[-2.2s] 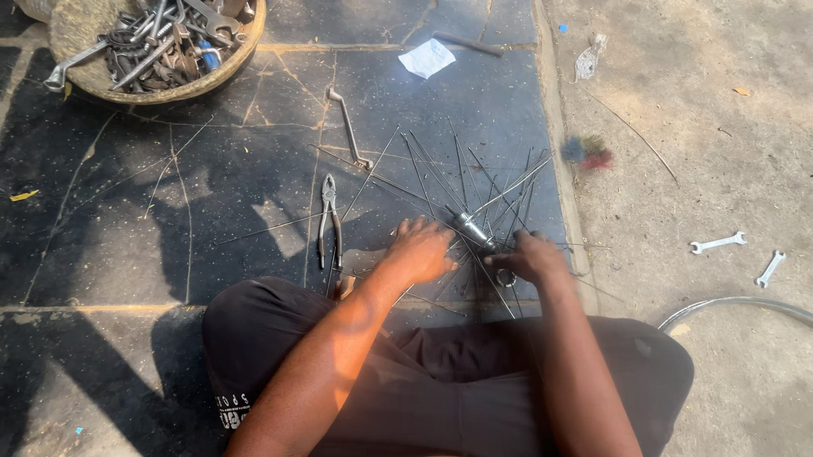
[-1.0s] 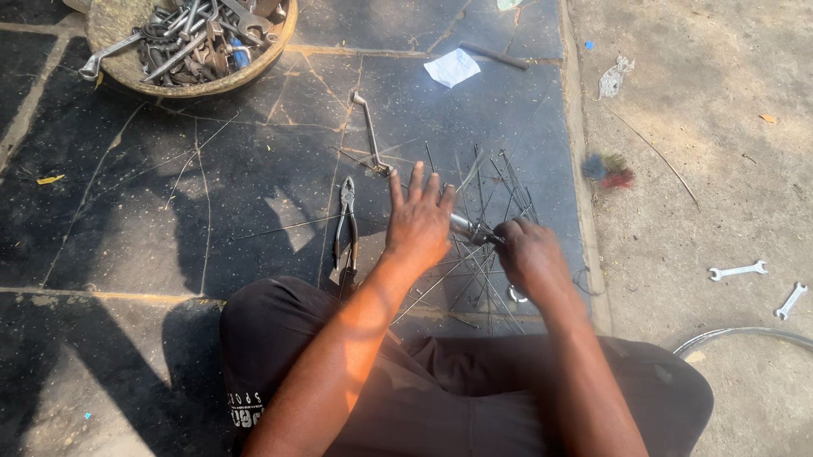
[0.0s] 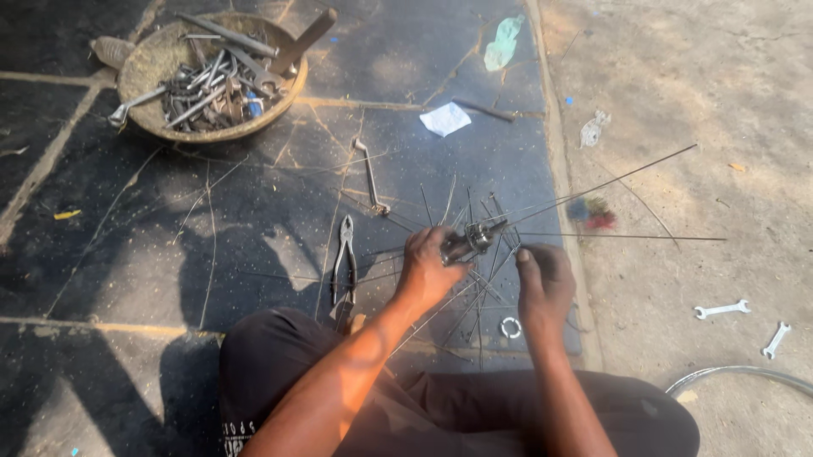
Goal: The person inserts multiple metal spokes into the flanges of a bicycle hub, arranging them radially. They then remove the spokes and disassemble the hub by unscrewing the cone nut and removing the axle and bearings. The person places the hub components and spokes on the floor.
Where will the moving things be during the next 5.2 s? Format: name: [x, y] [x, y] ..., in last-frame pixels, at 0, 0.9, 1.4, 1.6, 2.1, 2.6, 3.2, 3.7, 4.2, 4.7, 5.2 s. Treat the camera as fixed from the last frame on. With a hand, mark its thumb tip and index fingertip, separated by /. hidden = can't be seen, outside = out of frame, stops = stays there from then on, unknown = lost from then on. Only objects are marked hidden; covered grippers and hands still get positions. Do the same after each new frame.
metal bicycle hub with axle: [466, 244] [477, 252] [457, 231] [444, 219] [447, 218] [444, 218] hidden hidden hidden [435, 222] [414, 214]
left hand: [470, 269]/[454, 236] [500, 267]/[474, 240] [475, 242]/[461, 216] [458, 230]/[442, 207] [471, 231]/[445, 200] [465, 229]/[447, 191] [449, 212]/[445, 185] [439, 197]/[454, 182] [432, 212]/[457, 199] [450, 235]/[440, 203] [432, 229]/[413, 193]
right hand: [523, 251]/[524, 248] [492, 237]/[500, 196] [447, 233]/[469, 174] [444, 216]/[467, 164] [443, 210]/[453, 172] [438, 213]/[454, 171] [403, 243]/[414, 188] [405, 228]/[419, 209] [414, 210]/[436, 171] [487, 255]/[501, 233] [405, 322]/[407, 306]

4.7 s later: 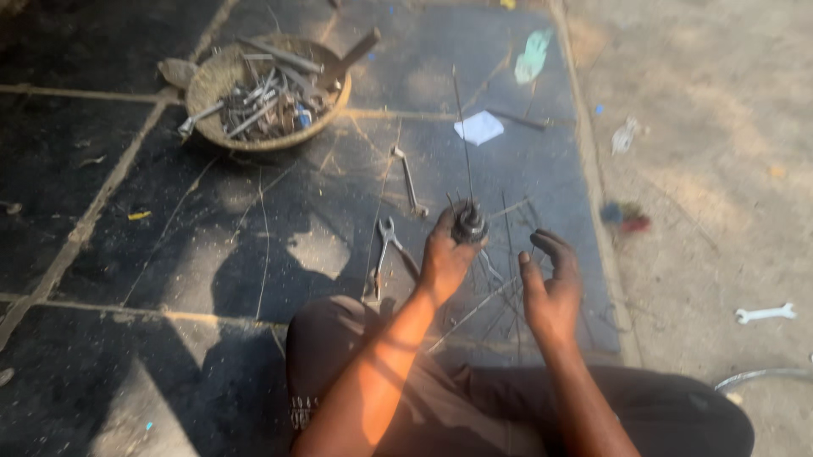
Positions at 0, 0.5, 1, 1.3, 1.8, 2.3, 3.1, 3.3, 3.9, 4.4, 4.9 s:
metal bicycle hub with axle: [469, 227] [448, 220] [442, 211] [449, 212] [440, 213] [444, 219] [440, 219] [430, 213] [440, 216] [437, 218] [463, 234]
left hand: [484, 241]/[473, 209] [466, 234]/[447, 199] [455, 226]/[440, 199] [458, 227]/[447, 198] [452, 230]/[444, 199] [448, 241]/[447, 199] [447, 239]/[441, 200] [436, 232]/[430, 198] [448, 232]/[441, 202] [440, 236]/[443, 203] [467, 251]/[468, 215]
right hand: [523, 258]/[537, 237] [441, 324]/[444, 308] [484, 273]/[489, 252] [480, 217]/[490, 184] [471, 285]/[473, 271] [478, 278]/[465, 268] [477, 321]/[479, 321] [471, 304]/[476, 290] [472, 298]/[473, 298] [465, 288]/[461, 282] [486, 277]/[481, 271]

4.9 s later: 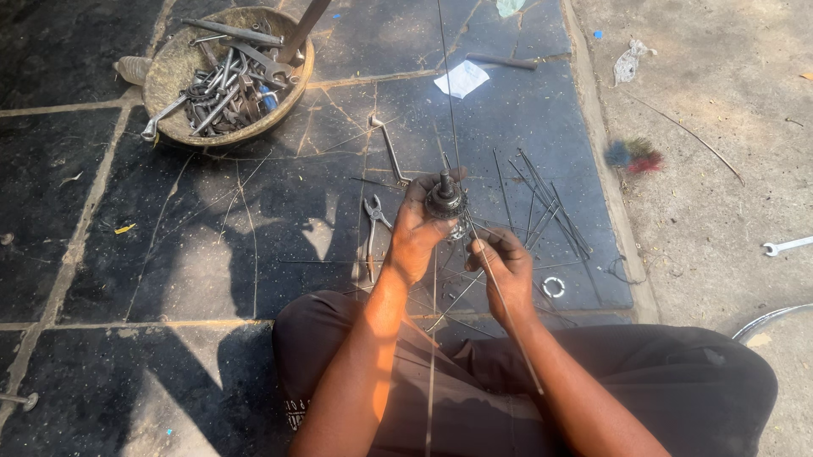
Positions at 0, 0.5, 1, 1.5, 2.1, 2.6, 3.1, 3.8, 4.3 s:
metal bicycle hub with axle: [446, 201] [462, 212] [467, 214] [463, 213] [468, 214] [420, 189] [453, 194] [470, 196] [467, 210]
left hand: [452, 219]/[450, 179] [461, 232]/[468, 189] [467, 238]/[476, 193] [463, 234]/[468, 195] [470, 231]/[473, 195] [427, 195]/[420, 167] [469, 207]/[461, 182] [480, 210]/[473, 188] [459, 193]/[470, 185]
right hand: [479, 243]/[474, 236] [477, 241]/[479, 228] [511, 223]/[507, 218] [475, 242]/[480, 228] [492, 234]/[495, 220] [474, 266]/[478, 248] [476, 240]/[485, 217] [553, 205]/[538, 211] [513, 211]/[497, 222]

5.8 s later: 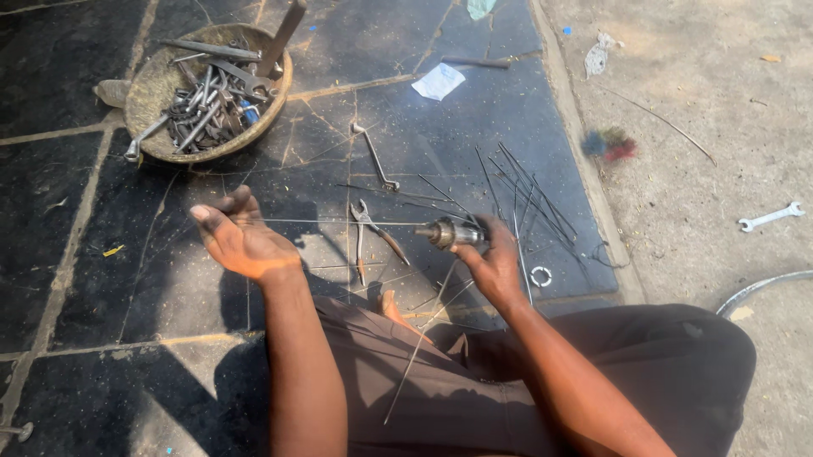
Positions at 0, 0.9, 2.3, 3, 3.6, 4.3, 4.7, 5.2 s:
metal bicycle hub with axle: [459, 235] [534, 183] [470, 211] [455, 213] [464, 218] [456, 237] [456, 242] [467, 249]
left hand: [194, 213]/[222, 208] [508, 249]/[485, 182] [485, 230]/[463, 179] [461, 212]/[446, 187] [464, 220]/[462, 187] [449, 204]/[450, 203] [397, 182]/[398, 178] [301, 179]/[299, 181]
right hand: [453, 249]/[474, 217] [520, 204]/[545, 177] [485, 217]/[486, 199] [486, 214]/[485, 192] [471, 223]/[472, 211] [449, 269]/[461, 209] [459, 261]/[461, 221] [477, 247]/[485, 230]

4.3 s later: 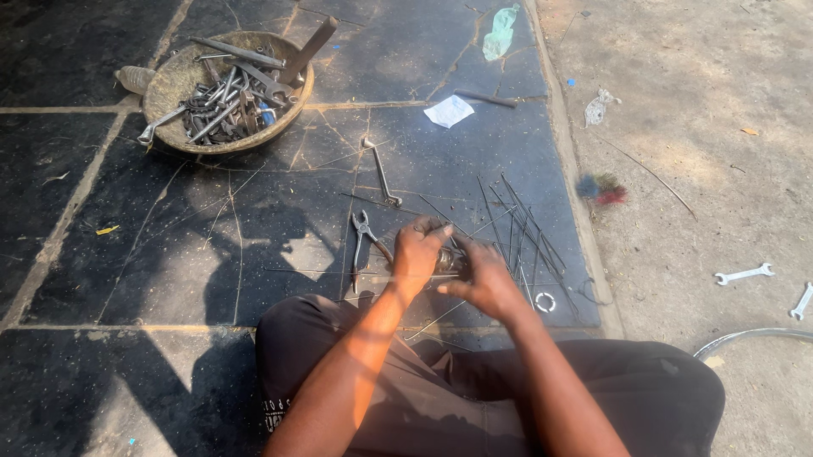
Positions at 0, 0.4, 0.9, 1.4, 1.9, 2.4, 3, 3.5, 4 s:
metal bicycle hub with axle: [452, 260] [451, 265] [460, 274] [458, 272] [484, 248] [476, 242] [442, 250] stops
bunch of thin metal spokes: hidden hidden hidden [414, 217] [411, 215] [421, 209] [392, 213] [397, 209] [375, 208]
left hand: [449, 227]/[450, 227] [404, 199]/[405, 196] [315, 184]/[313, 186] [367, 200]/[363, 192] [397, 211]/[398, 201] [467, 240]/[437, 188] [392, 203]/[390, 189] [410, 206]/[396, 185] [366, 194]/[365, 178]
right hand: [442, 290]/[459, 234] [452, 284]/[457, 245] [470, 272]/[479, 257] [463, 287]/[475, 253] [486, 262]/[501, 240] [476, 258]/[493, 237] [451, 269]/[465, 236] stops

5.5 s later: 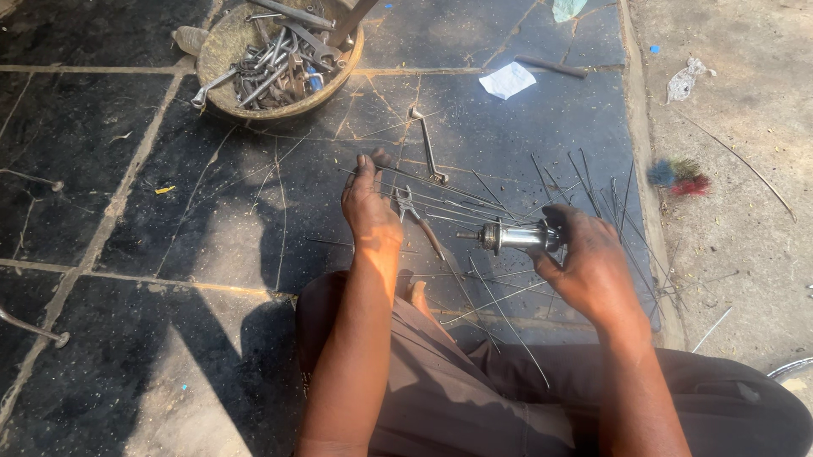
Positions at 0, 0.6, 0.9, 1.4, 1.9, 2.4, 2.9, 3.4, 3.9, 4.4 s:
metal bicycle hub with axle: [518, 236] [545, 233] [563, 224] [535, 215] [458, 209] [437, 195] [451, 205] [482, 226] [489, 231] [516, 251]
bunch of thin metal spokes: [413, 190] [390, 193] hidden hidden hidden hidden hidden hidden hidden hidden
left hand: [363, 161]/[379, 155] [304, 158]/[325, 144] [388, 163]/[336, 148] [500, 228]/[490, 177] [448, 179]/[440, 167] [419, 167]/[415, 161] [443, 178]/[429, 161] [495, 204]/[477, 182] [505, 218]/[497, 214] [550, 260]/[529, 215]
right hand: [534, 256]/[551, 209] [557, 247]/[590, 206] [580, 233]/[615, 204] [548, 231]/[573, 213] [499, 254]/[511, 251] [573, 278]/[581, 274] [498, 267]/[498, 263] [499, 254]/[511, 249] [502, 251]/[515, 254] [584, 220]/[587, 219]

